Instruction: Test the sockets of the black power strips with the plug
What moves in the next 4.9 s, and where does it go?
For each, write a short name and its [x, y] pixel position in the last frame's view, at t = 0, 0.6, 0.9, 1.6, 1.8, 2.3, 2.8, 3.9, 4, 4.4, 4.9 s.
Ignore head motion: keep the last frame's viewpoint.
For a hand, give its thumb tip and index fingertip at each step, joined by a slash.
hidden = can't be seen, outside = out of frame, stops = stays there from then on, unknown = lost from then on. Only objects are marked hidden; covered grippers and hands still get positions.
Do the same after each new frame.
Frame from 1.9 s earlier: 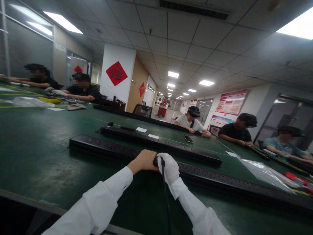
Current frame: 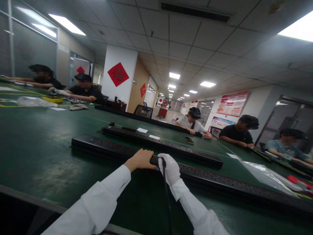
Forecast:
black plug with cable: [160, 161] [160, 161] [160, 161] [161, 162] [170, 155] [164, 157] [154, 158] stops
right hand: [161, 160]/[160, 156] [161, 160]/[159, 156] [161, 160]/[160, 156] [161, 161]/[161, 153] [167, 153]/[168, 146] [160, 154]/[159, 149] [152, 153]/[153, 152] [153, 158]/[153, 150] stops

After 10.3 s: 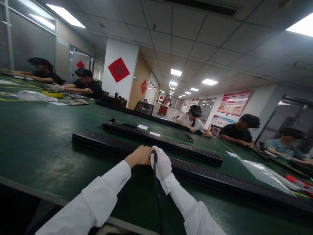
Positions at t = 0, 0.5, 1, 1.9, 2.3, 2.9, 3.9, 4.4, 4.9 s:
black plug with cable: [154, 155] [152, 155] [152, 155] [159, 157] [158, 156] [170, 145] [151, 154] stops
right hand: [154, 155]/[153, 146] [154, 155]/[154, 146] [153, 152]/[154, 150] [160, 156]/[159, 147] [160, 156]/[160, 147] [167, 145]/[168, 136] [152, 153]/[150, 146] [151, 153]/[149, 147] [153, 156]/[153, 145]

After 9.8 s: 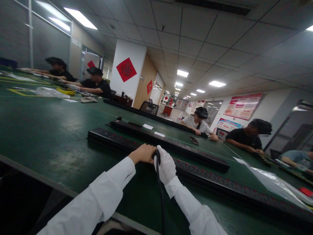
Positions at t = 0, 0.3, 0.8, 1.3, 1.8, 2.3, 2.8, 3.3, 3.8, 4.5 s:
black plug with cable: [156, 155] [156, 154] [156, 155] [157, 154] [156, 155] [154, 154] [152, 153] [159, 142] [151, 150] [149, 151]
left hand: [156, 162]/[157, 151] [156, 162]/[157, 151] [156, 162]/[157, 151] [156, 162]/[157, 151] [155, 163]/[156, 150] [151, 164]/[152, 149] [149, 163]/[149, 150] [149, 163]/[148, 150] [149, 163]/[149, 149] [149, 160]/[149, 148]
right hand: [158, 157]/[159, 146] [158, 157]/[159, 146] [158, 157]/[159, 146] [158, 157]/[159, 146] [158, 157]/[159, 146] [158, 157]/[159, 145] [157, 154]/[156, 147] [157, 142]/[157, 138] [150, 144]/[150, 141] [150, 149]/[147, 143]

